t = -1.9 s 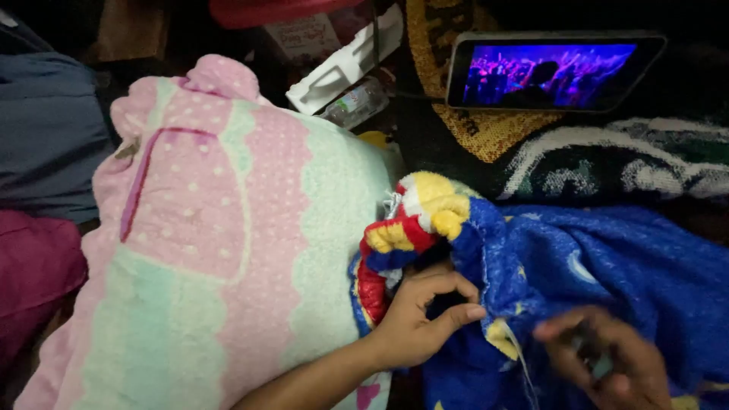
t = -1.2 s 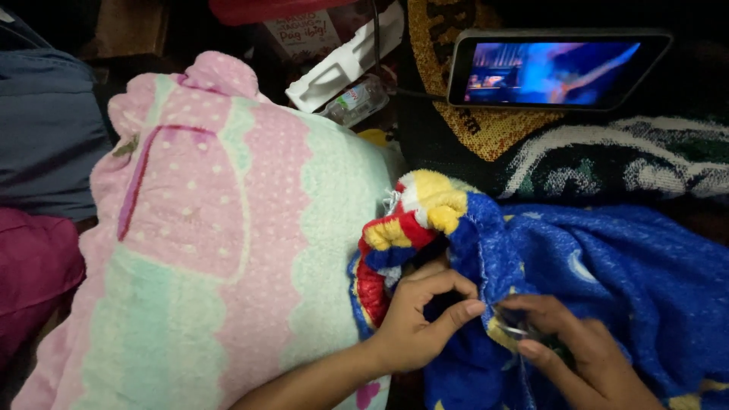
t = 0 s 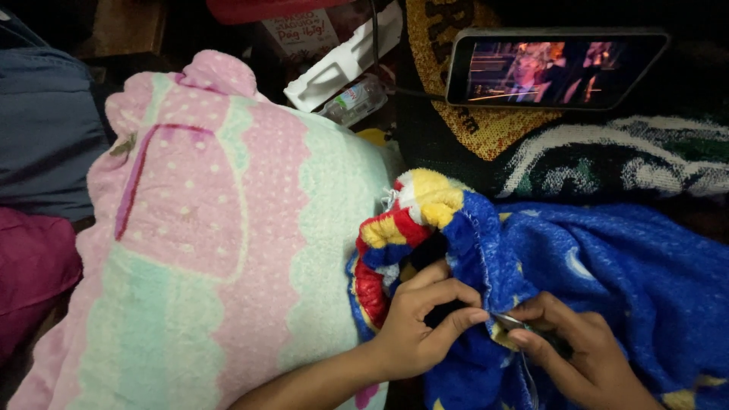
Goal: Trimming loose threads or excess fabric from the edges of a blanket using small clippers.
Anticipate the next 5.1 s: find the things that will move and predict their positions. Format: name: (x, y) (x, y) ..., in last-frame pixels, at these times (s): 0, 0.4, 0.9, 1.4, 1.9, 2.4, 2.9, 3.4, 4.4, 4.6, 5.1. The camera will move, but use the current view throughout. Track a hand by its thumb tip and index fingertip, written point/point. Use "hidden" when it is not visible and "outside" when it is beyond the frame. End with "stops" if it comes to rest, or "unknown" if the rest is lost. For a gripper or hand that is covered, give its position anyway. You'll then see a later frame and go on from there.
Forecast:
small metal thread clippers: (522, 327) (558, 344) (550, 348) (561, 355) (581, 360) (546, 358) (582, 318) (554, 343) (525, 331) (524, 329) (520, 327)
left hand: (484, 310)/(482, 310) (485, 317)/(480, 313) (483, 313)/(479, 308) (477, 333)/(501, 342) (463, 316)/(483, 327) (499, 329)/(486, 312) (495, 321)/(492, 313) (491, 317)/(487, 316) (485, 312)/(483, 313) (487, 313)/(482, 312) (490, 319)/(484, 317)
right hand: (514, 337)/(503, 325) (503, 349)/(522, 305) (509, 337)/(507, 323) (511, 342)/(523, 314) (528, 339)/(537, 328) (499, 337)/(506, 320) (530, 328)/(538, 288) (562, 355)/(508, 318) (518, 346)/(504, 303) stops

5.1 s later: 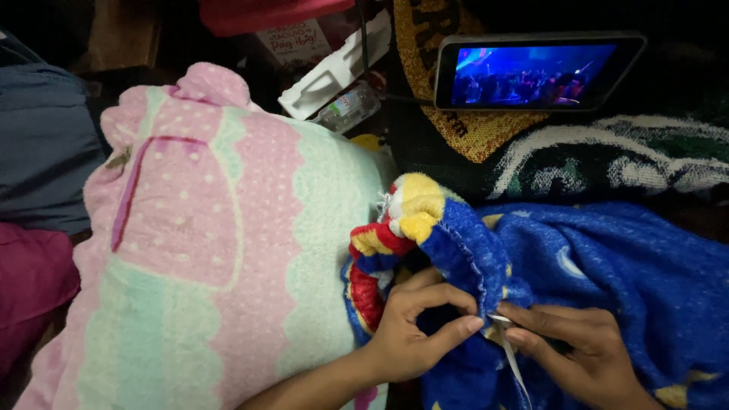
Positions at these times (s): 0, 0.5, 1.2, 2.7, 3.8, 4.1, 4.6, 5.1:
small metal thread clippers: (513, 325) (513, 322) (546, 341) (524, 331) (510, 322) (510, 322) (513, 321) (513, 330)
left hand: (480, 316)/(475, 316) (480, 315)/(475, 315) (482, 326)/(479, 324) (475, 308)/(467, 301) (475, 304)/(471, 299) (475, 309)/(470, 304) stops
right hand: (510, 339)/(499, 306) (511, 334)/(498, 308) (506, 355)/(507, 295) (533, 343)/(497, 298) (509, 341)/(499, 297) (511, 337)/(499, 302) (509, 334)/(492, 303) (504, 346)/(495, 301)

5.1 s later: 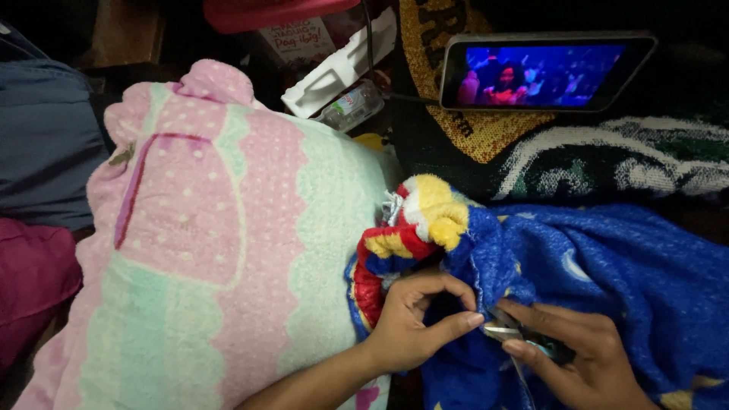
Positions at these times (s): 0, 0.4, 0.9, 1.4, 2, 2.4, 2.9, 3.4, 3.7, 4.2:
small metal thread clippers: (517, 333) (516, 330) (519, 332) (514, 326) (555, 341) (551, 342) (554, 341) (560, 348) (557, 365) (544, 363)
left hand: (482, 313)/(476, 310) (480, 313)/(476, 308) (483, 317)/(478, 312) (483, 320)/(478, 314) (489, 332)/(481, 328) (498, 342)/(486, 337) (495, 351)/(485, 312) (477, 325)/(478, 344) (508, 373)/(479, 344) (509, 359)/(481, 346)
right hand: (507, 349)/(498, 304) (511, 347)/(502, 303) (513, 347)/(500, 308) (512, 342)/(500, 310) (501, 345)/(513, 301) (502, 346)/(508, 310) (503, 347)/(513, 310) (500, 354)/(510, 293) (502, 351)/(506, 339) (498, 347)/(502, 328)

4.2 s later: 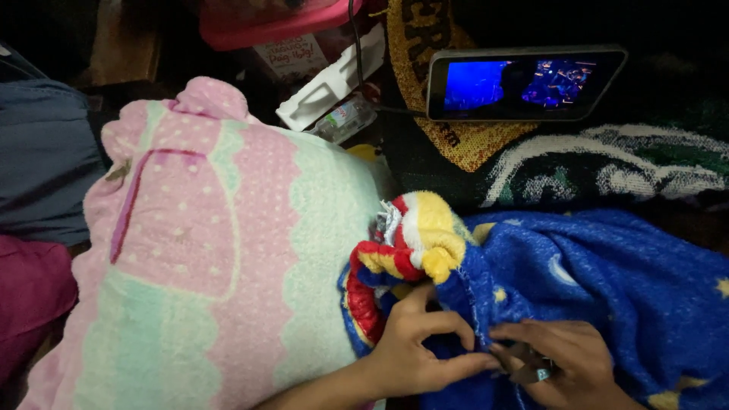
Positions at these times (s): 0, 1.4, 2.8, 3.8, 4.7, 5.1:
small metal thread clippers: (533, 364) (559, 364) (507, 329) (509, 333) (545, 341) (542, 350)
left hand: (497, 361)/(469, 349) (478, 327)/(464, 324) (467, 315)/(461, 312) (472, 321)/(466, 317) (474, 330)/(466, 325) (484, 353)/(476, 343)
right hand: (488, 350)/(491, 331) (622, 395)/(518, 339) (516, 342)/(488, 309) (513, 344)/(496, 315) (519, 351)/(511, 299) (497, 353)/(502, 328)

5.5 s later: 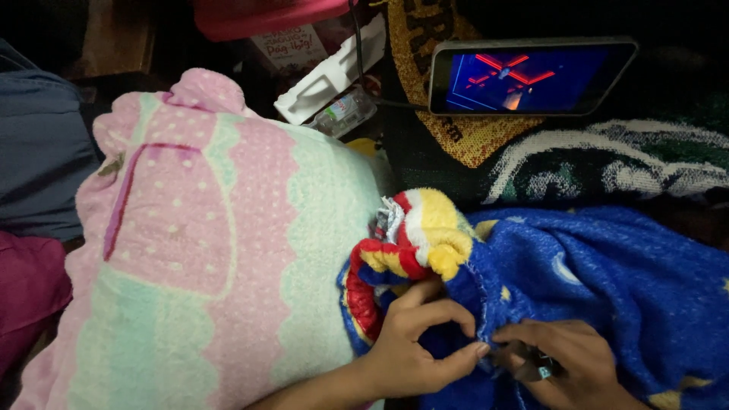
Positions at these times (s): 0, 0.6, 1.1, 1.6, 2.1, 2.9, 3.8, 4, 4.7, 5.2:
small metal thread clippers: (536, 362) (540, 346) (526, 352) (506, 328) (503, 329) (506, 331) stops
left hand: (487, 345)/(472, 334) (488, 336)/(476, 337) (476, 319)/(469, 318) (468, 311)/(465, 310) (464, 308)/(464, 305) (468, 313)/(465, 311) (471, 319)/(467, 319) stops
right hand: (502, 356)/(497, 338) (498, 343)/(501, 323) (536, 379)/(500, 329) (514, 344)/(493, 304) (505, 343)/(489, 303) (506, 346)/(495, 309) (506, 348)/(497, 312) (507, 349)/(492, 312) (507, 346)/(498, 306) (508, 348)/(499, 310)

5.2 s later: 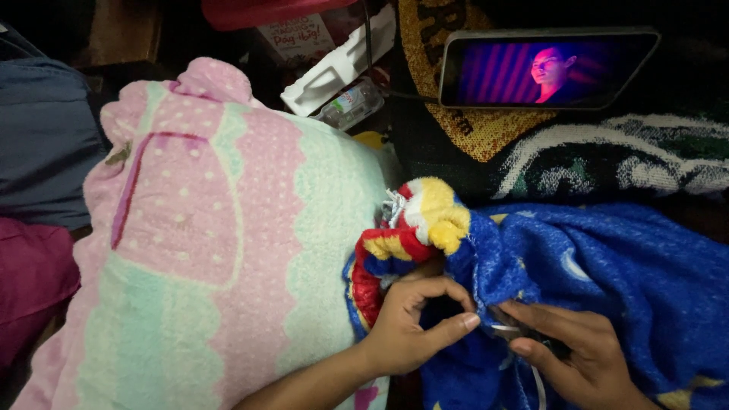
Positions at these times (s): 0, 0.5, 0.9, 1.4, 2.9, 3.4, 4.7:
small metal thread clippers: (518, 328) (519, 324) (514, 325) (518, 329) (537, 339) (534, 355) (561, 359)
left hand: (478, 316)/(477, 314) (478, 316)/(473, 316) (473, 313)/(473, 309) (479, 316)/(474, 318) (492, 338)/(483, 324) (492, 330)/(468, 322) (485, 320)/(478, 313)
right hand: (516, 345)/(507, 306) (518, 339)/(513, 303) (513, 346)/(505, 306) (516, 348)/(508, 309) (506, 342)/(504, 311) (489, 351)/(488, 316) (557, 398)/(525, 329)

